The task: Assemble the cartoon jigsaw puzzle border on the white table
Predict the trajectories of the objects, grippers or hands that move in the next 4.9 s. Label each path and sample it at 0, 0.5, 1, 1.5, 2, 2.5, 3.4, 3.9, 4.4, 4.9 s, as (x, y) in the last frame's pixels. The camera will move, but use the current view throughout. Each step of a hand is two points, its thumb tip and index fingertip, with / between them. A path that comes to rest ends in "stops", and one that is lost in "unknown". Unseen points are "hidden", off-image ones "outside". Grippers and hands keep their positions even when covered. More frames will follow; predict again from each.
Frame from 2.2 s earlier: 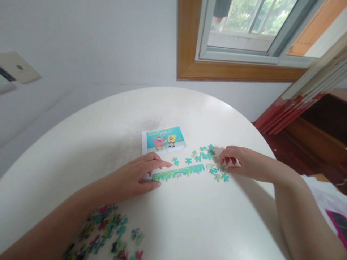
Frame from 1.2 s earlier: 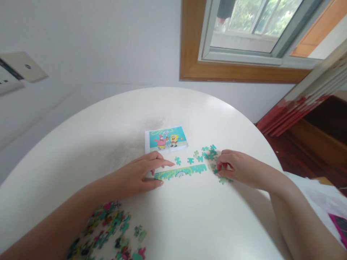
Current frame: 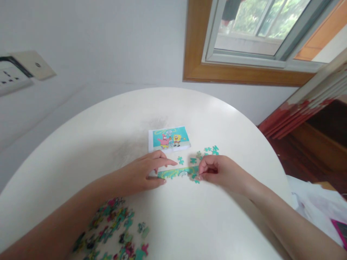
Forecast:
green jigsaw piece: (197, 178) (192, 179) (196, 173) (222, 152) (232, 156) hidden hidden hidden (226, 154) (226, 154)
teal jigsaw piece: hidden hidden hidden hidden (226, 157) (226, 157) (219, 154) (219, 155) (226, 146) (227, 140)
right hand: (199, 179)/(202, 178) (194, 180)/(195, 179) (197, 173)/(200, 172) (226, 153)/(223, 152) (235, 156)/(233, 157) (231, 152)/(227, 154) (220, 154)/(218, 153) (221, 153)/(219, 154) (227, 146)/(223, 148) (228, 140)/(224, 141)

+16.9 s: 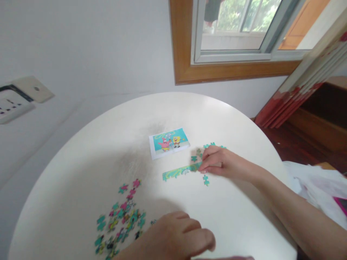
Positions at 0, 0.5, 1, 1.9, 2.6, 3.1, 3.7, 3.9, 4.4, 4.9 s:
teal jigsaw piece: (206, 180) (206, 180) (206, 180) (204, 175) (204, 175) (207, 184) (199, 194) (198, 194) (207, 190) (207, 184)
left hand: outside/(221, 252) (207, 218)/(210, 189) (205, 211)/(208, 185) (206, 211)/(203, 181) (202, 205)/(204, 179) (195, 211)/(203, 191) (192, 205)/(195, 193) (188, 200)/(193, 194) (190, 203)/(197, 196) (193, 207)/(200, 197)
right hand: (204, 170)/(200, 174) (213, 155)/(210, 159) (211, 160)/(208, 165) (211, 162)/(207, 166) (211, 163)/(207, 166) (215, 182)/(208, 188) (205, 196)/(206, 197) (203, 199)/(201, 195) (214, 191)/(210, 192) (215, 182)/(211, 186)

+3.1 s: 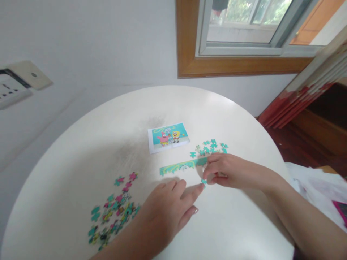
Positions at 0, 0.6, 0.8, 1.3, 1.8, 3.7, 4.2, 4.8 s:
teal jigsaw piece: (204, 182) (195, 192) (194, 192) (204, 188) (204, 182) (206, 136) stops
turquoise jigsaw piece: hidden hidden hidden hidden hidden (213, 141) (214, 141) (209, 149)
left hand: (191, 208)/(200, 188) (187, 201)/(192, 190) (184, 196)/(189, 191) (186, 199)/(193, 193) (189, 204)/(197, 194) unknown
right hand: (212, 180)/(206, 186) (201, 194)/(202, 195) (199, 196)/(198, 193) (212, 189)/(207, 189) (213, 180)/(209, 184) (217, 141)/(212, 140) (217, 143)/(216, 143) (206, 154)/(210, 152)

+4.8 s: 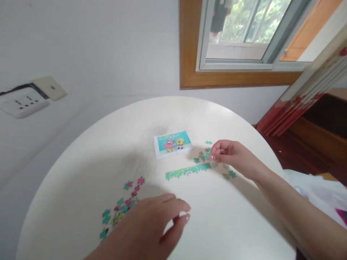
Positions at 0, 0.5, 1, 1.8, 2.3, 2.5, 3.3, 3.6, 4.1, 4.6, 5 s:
turquoise jigsaw piece: (212, 155) (177, 192) (180, 192) (163, 190) (183, 192) (184, 191) (213, 168) (213, 169) (216, 176) stops
left hand: (183, 215)/(191, 215) (175, 200)/(172, 213) (178, 195)/(182, 194) (159, 187)/(158, 194) (178, 189)/(179, 198) (178, 190)/(180, 198) (177, 195)/(183, 200) stops
right hand: (209, 159)/(212, 157) (174, 198)/(182, 193) (183, 190)/(183, 192) (209, 153)/(206, 153) (182, 199)/(182, 206) (184, 194)/(186, 204) (218, 167)/(219, 177) (218, 169)/(219, 178) (218, 173)/(222, 184) (224, 178)/(216, 173) (224, 178)/(218, 179)

